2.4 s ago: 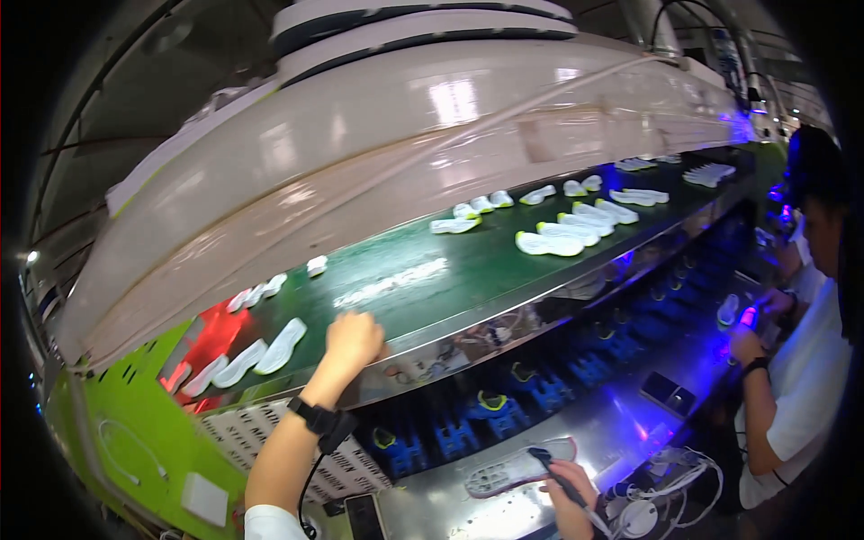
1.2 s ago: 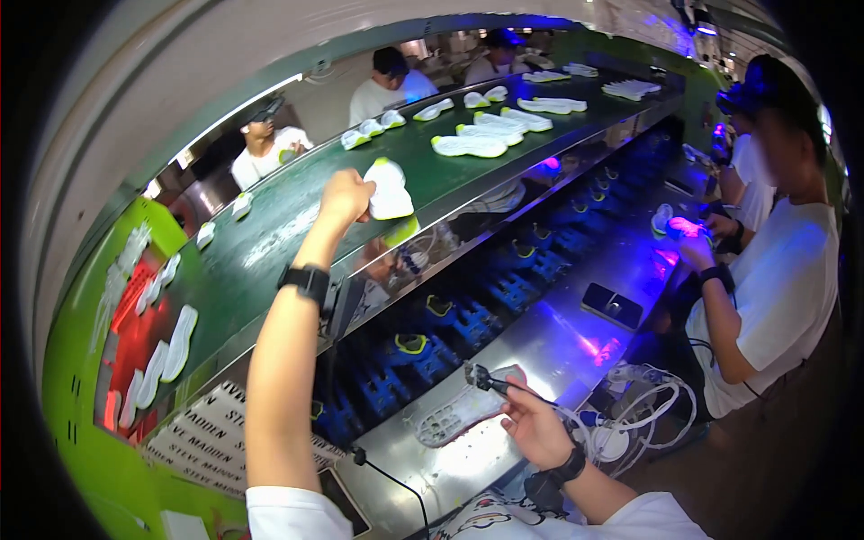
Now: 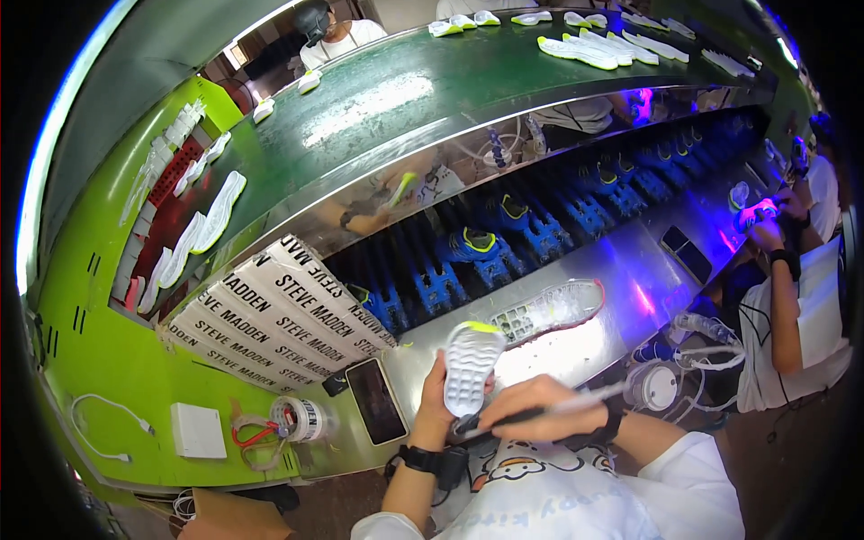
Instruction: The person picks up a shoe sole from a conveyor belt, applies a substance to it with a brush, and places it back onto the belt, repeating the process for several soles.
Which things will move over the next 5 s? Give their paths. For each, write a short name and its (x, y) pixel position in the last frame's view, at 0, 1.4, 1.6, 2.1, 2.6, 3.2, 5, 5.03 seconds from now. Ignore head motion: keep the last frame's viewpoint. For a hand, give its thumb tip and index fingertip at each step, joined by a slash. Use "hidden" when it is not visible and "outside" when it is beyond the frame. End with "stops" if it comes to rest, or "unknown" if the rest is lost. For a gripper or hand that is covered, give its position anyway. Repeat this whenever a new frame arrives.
black glue brush with hose: (502, 418) (528, 403) (543, 413) (586, 384) (637, 323) (640, 320) (577, 364) (565, 367)
white sole with lime trim: (470, 367) (475, 352) (503, 363) (522, 366) (359, 72) stops
white sole with lime trim: (576, 53) (576, 53) (576, 53) (576, 53) (576, 53) (539, 62) (507, 365) (502, 356)
left hand: (436, 346)/(474, 336) (447, 345)/(495, 328) (482, 347)/(514, 342) (526, 344)/(537, 345) (503, 84)/(528, 81) (528, 52)/(521, 50) (480, 352)/(509, 344) (470, 347)/(503, 327)
right hand: (502, 430)/(482, 423) (518, 404)/(510, 405) (527, 416)/(521, 412) (575, 385)/(570, 383) (665, 314)/(644, 314) (646, 335)/(640, 328) (565, 392)/(552, 380) (559, 385)/(546, 370)

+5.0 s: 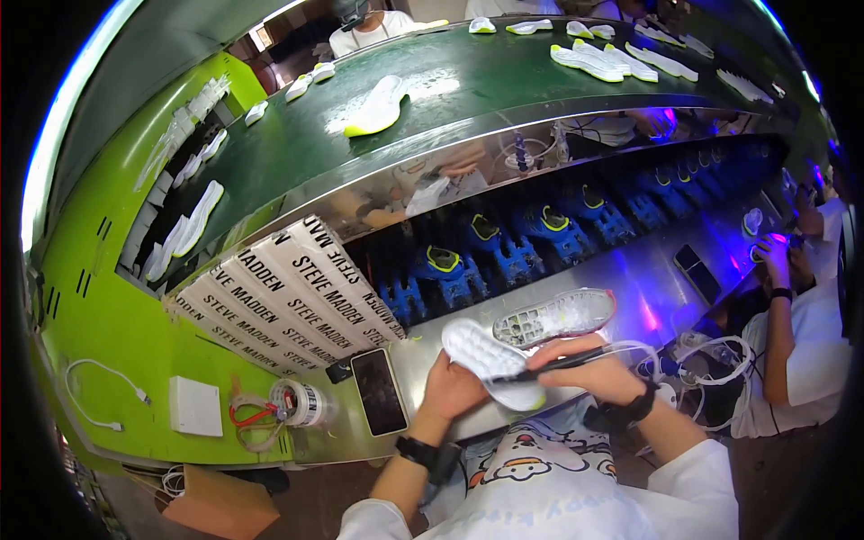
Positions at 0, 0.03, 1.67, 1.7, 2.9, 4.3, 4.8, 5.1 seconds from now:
black glue brush with hose: (553, 366) (542, 367) (597, 348) (592, 360) (633, 327) (537, 431) (561, 387) (526, 418)
white sole with lime trim: (491, 364) (487, 356) (536, 354) (536, 348) hidden (415, 65) stops
white sole with lime trim: (586, 63) (586, 63) (586, 63) (586, 63) (500, 78) (532, 384) (515, 355) (503, 356)
left hand: (466, 350)/(495, 345) (457, 344)/(490, 328) (534, 336)/(549, 343) (532, 326)/(551, 332) (479, 88)/(481, 90) (512, 367)/(529, 369) (481, 347)/(516, 327) (480, 356)/(514, 334)
right hand: (541, 391)/(529, 379) (536, 384)/(525, 369) (607, 369)/(597, 374) (611, 365)/(598, 372) (639, 338)/(637, 322) (540, 438)/(525, 433) (557, 397)/(548, 379) (527, 419)/(520, 405)

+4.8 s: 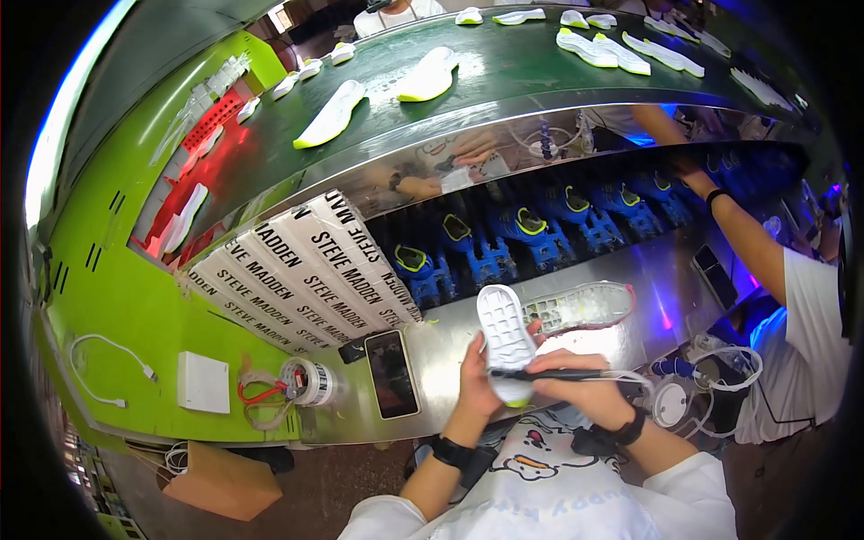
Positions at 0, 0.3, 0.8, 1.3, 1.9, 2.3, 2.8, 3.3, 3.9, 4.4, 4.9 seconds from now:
black glue brush with hose: (547, 375) (512, 403) (553, 402) (585, 400) (673, 348) (660, 337) (655, 333) (577, 365) (547, 406) (558, 421) (582, 350)
white sole with lime trim: (506, 344) (496, 344) (509, 348) (538, 367) (538, 107) (457, 42) stops
white sole with lime trim: (586, 49) (586, 49) (586, 49) (586, 49) (586, 49) (572, 35) (552, 72) (499, 357) (497, 350) (529, 399) (534, 351)
left hand: (473, 335)/(508, 317) (472, 344)/(505, 323) (487, 334)/(528, 327) (547, 347)/(555, 350) (506, 121)/(560, 119) (598, 68)/(594, 54) (529, 83)/(522, 67) (471, 352)/(497, 340) (468, 349)/(509, 335) (550, 371)/(554, 383) (510, 353)/(536, 333)
right hand: (543, 384)/(535, 367) (514, 405)/(507, 391) (542, 408)/(534, 407) (568, 406)/(559, 406) (705, 339)/(674, 349) (659, 348)/(657, 323) (660, 347)/(658, 328) (581, 375)/(571, 355) (537, 418)/(525, 404) (566, 438)/(550, 432) (568, 376)/(563, 359)

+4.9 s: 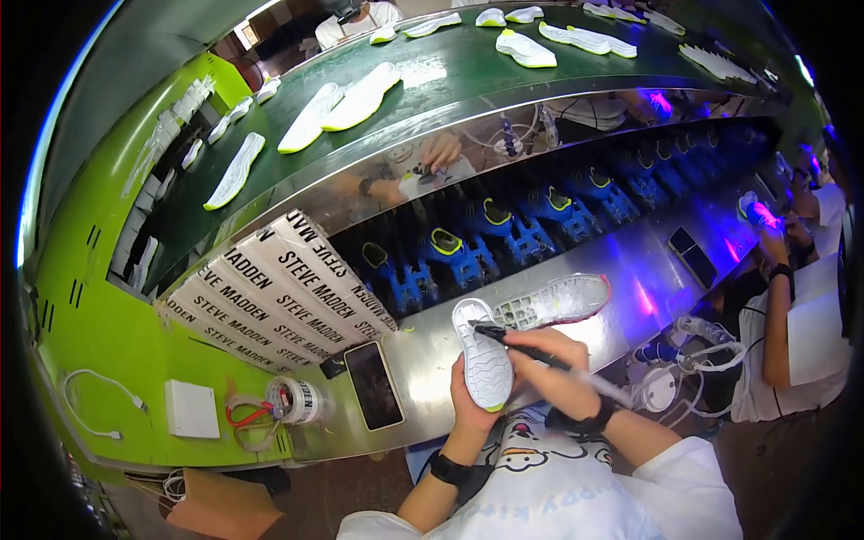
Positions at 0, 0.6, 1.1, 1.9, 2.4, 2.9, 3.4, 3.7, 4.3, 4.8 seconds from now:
black glue brush with hose: (524, 348) (523, 405) (552, 411) (634, 318) (642, 313) (556, 337) (563, 355) (561, 352) (548, 348) (553, 393)
white sole with lime trim: (482, 354) (467, 347) (526, 360) (452, 39) stops
white sole with lime trim: (525, 50) (525, 50) (525, 50) (525, 50) (521, 60) (528, 347) (534, 366) (533, 364) (505, 346) (500, 338)
left hand: (463, 357)/(488, 336) (443, 346)/(489, 333) (518, 344)/(534, 344) (477, 93)/(505, 88) (503, 79)/(489, 81) (502, 364)/(498, 366) (507, 316)/(506, 313) (493, 318)/(497, 314) (472, 350)/(500, 334) (465, 338)/(505, 324)
right hand: (513, 374)/(506, 358) (520, 404)/(512, 411) (541, 415)/(532, 412) (659, 310)/(641, 312) (647, 324)/(641, 310) (559, 340)/(547, 327) (565, 356)/(553, 343) (562, 354)/(553, 338) (544, 366)/(537, 347) (554, 412)/(535, 402)

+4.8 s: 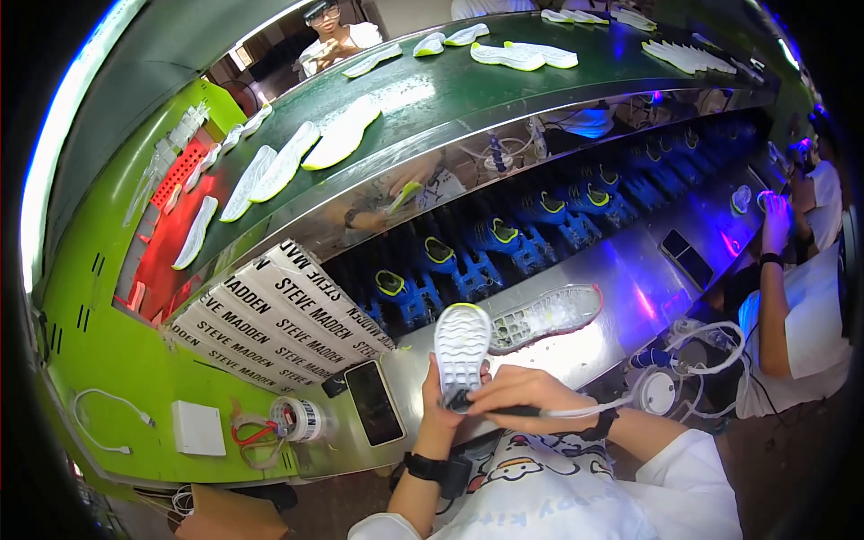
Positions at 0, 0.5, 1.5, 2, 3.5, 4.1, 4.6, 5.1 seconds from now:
black glue brush with hose: (497, 406) (528, 417) (526, 408) (558, 403) (643, 303) (576, 361) (526, 414) (560, 410)
white sole with lime trim: (460, 354) (487, 399) (472, 362) (509, 372) (369, 102) stops
white sole with lime trim: (506, 57) (506, 57) (506, 57) (506, 57) (480, 67) (505, 358) (492, 352) (535, 381)
left hand: (427, 354)/(465, 341) (499, 364)/(507, 381) (449, 353)/(490, 336) (514, 349)/(526, 357) (457, 82)/(449, 92) (473, 350)/(506, 332) (460, 356)/(496, 337) (525, 346)/(539, 357)
right hand: (498, 424)/(478, 414) (534, 422)/(519, 421) (514, 411)/(505, 417) (544, 410)/(535, 407) (650, 321)/(646, 300) (595, 364)/(585, 348) (531, 416)/(521, 403) (563, 415)/(545, 411)

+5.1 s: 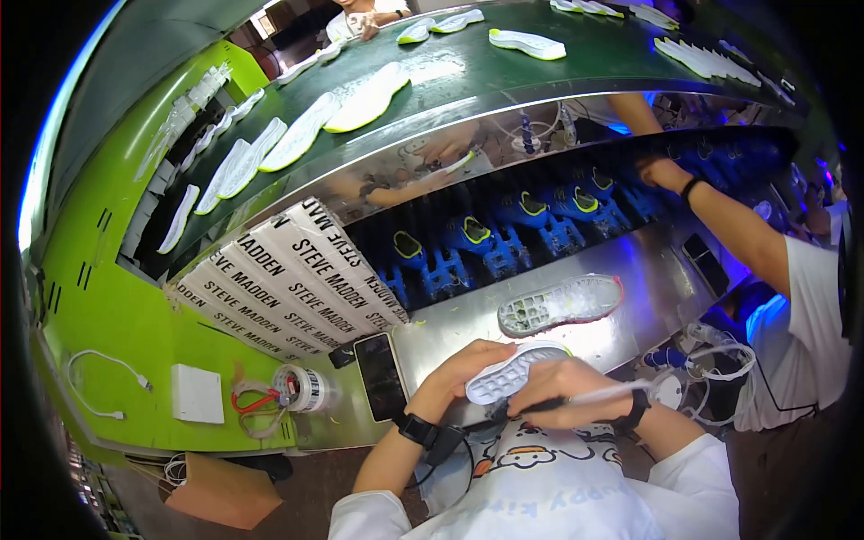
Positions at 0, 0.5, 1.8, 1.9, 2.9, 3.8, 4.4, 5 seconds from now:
black glue brush with hose: (529, 408) (556, 347) (581, 378) (620, 332) (659, 314) (541, 397) (561, 403) (539, 412)
white sole with lime trim: (513, 374) (497, 343) (529, 357) (528, 348) (412, 63) stops
white sole with lime trim: (528, 45) (528, 45) (528, 45) (528, 45) (522, 50) (504, 336) (522, 384) (507, 344)
left hand: (507, 338)/(520, 351) (475, 343)/(502, 319) (530, 338)/(538, 343) (529, 331)/(547, 334) (492, 33)/(482, 33) (475, 344)/(511, 333) (547, 355)/(551, 368) (485, 345)/(514, 319)
right hand: (532, 413)/(515, 407) (533, 358)/(528, 339) (580, 379)/(572, 379) (619, 325)/(606, 327) (663, 330)/(658, 310) (536, 403)/(528, 387) (568, 421)/(550, 414) (540, 410)/(530, 392)

